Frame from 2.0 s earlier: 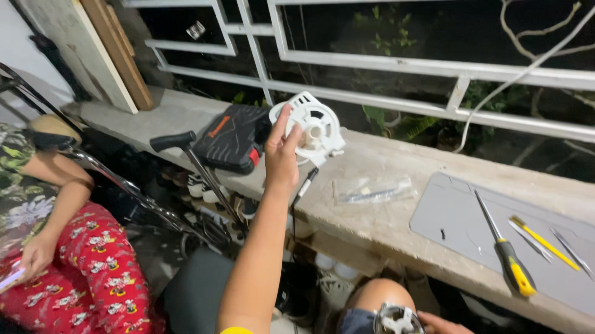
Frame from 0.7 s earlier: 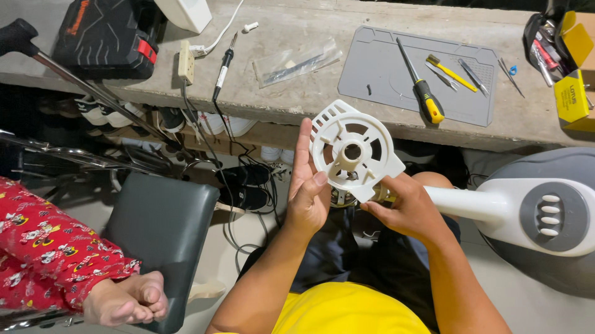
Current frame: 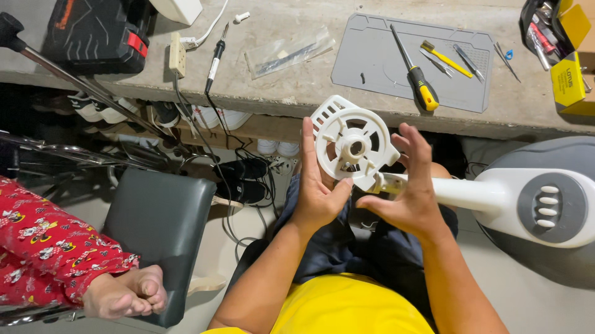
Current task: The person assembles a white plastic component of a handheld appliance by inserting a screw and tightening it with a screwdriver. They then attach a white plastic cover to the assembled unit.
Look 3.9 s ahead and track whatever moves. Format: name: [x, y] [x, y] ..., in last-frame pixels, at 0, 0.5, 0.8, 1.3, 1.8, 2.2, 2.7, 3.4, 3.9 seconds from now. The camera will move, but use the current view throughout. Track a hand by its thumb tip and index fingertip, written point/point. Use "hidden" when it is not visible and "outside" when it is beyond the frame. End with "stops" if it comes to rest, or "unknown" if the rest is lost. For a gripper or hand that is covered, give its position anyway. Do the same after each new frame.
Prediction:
white round plastic motor cover: [353, 146] [349, 145] [344, 138] [335, 144] [350, 155] [344, 161] [336, 170] stops
white and grey electric fan body: [507, 202] [507, 202] [507, 202] [496, 201] [496, 191] [491, 187] [488, 184] [492, 174] [480, 175]
left hand: [347, 179]/[304, 122] [346, 185]/[306, 118] [328, 218]/[301, 140] [338, 206]/[325, 155] [331, 202]/[322, 163] [344, 194]/[333, 154] [345, 187]/[337, 149] [351, 187]/[342, 150] [347, 183]/[334, 148]
right hand: [355, 207]/[416, 126] [344, 187]/[374, 138] [346, 183]/[375, 131] [338, 191]/[385, 128] [372, 207]/[395, 126] [367, 200]/[383, 134] [356, 201]/[365, 143] [356, 200]/[364, 141] [354, 204]/[359, 143]

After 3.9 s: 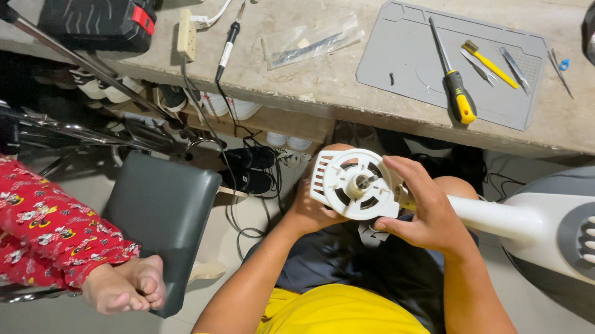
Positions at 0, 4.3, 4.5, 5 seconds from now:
left hand: [367, 201]/[357, 161] [185, 29]/[190, 30] [184, 28]/[190, 27] [185, 25]/[194, 27]

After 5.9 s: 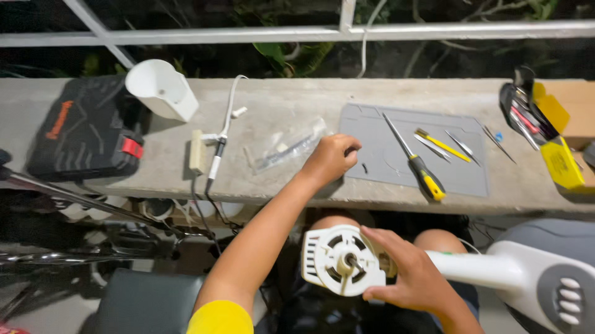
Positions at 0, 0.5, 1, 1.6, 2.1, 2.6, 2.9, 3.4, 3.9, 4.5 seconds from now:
white round plastic motor cover: [342, 260] [365, 248] [363, 255] [361, 262] [362, 260] stops
white and grey electric fan body: [521, 276] [565, 298] [545, 295] [521, 286] [517, 276] [517, 275] [516, 272] [515, 270] [510, 266] [515, 267]
bunch of small metal screws: [350, 150] [360, 156] stops
left hand: [352, 153]/[359, 147] [358, 162]/[369, 151] [328, 169]/[330, 155] [364, 293]/[344, 227] [366, 302]/[349, 226] [364, 300]/[351, 223] [371, 298]/[355, 220] [370, 294]/[357, 219] [372, 295]/[356, 219] [368, 297]/[360, 226]
right hand: [361, 297]/[362, 231] [382, 286]/[388, 222] [379, 294]/[385, 225] [382, 298]/[385, 233] [377, 298]/[382, 232] [377, 294]/[382, 230] stops

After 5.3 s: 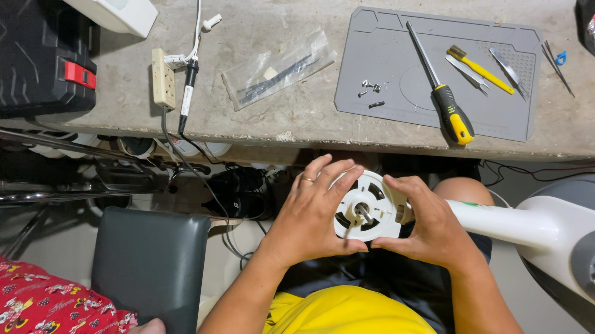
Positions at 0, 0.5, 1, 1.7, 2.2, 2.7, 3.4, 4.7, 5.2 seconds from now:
white and grey electric fan body: [550, 232] [550, 232] [551, 232] [564, 243] [569, 248] [567, 245] [565, 245] stops
single small metal screw: hidden hidden hidden hidden hidden [399, 99] [402, 197] [375, 207] [376, 203]
left hand: [360, 252]/[361, 170] [360, 250]/[366, 165] [361, 249]/[369, 165] [358, 246]/[368, 165] [358, 245]/[366, 164] [358, 243]/[366, 162] [358, 245]/[367, 165] [359, 243]/[367, 163] [354, 237]/[366, 163]
right hand: [373, 241]/[386, 175] [375, 240]/[388, 176] [375, 243]/[387, 175] [403, 114]/[396, 106] [373, 82]/[369, 76] [404, 98]/[408, 93] [407, 199]/[409, 188] [379, 211]/[380, 210] [382, 209]/[382, 206]

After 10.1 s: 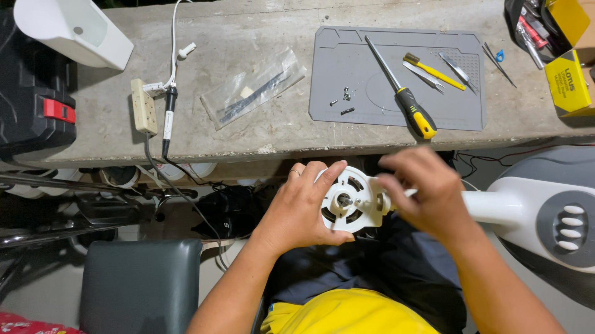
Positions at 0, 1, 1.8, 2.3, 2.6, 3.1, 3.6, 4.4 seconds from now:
yellow and black screwdriver: [402, 91] [516, 50] [451, 167] [438, 164] [423, 176] [427, 163] [421, 170] [417, 186]
right hand: [379, 176]/[382, 165] [547, 42]/outside [438, 179]/[582, 109] [426, 173]/[535, 110] [386, 196]/[482, 162] [410, 179]/[504, 129] [405, 189]/[487, 142] [422, 205]/[469, 162]

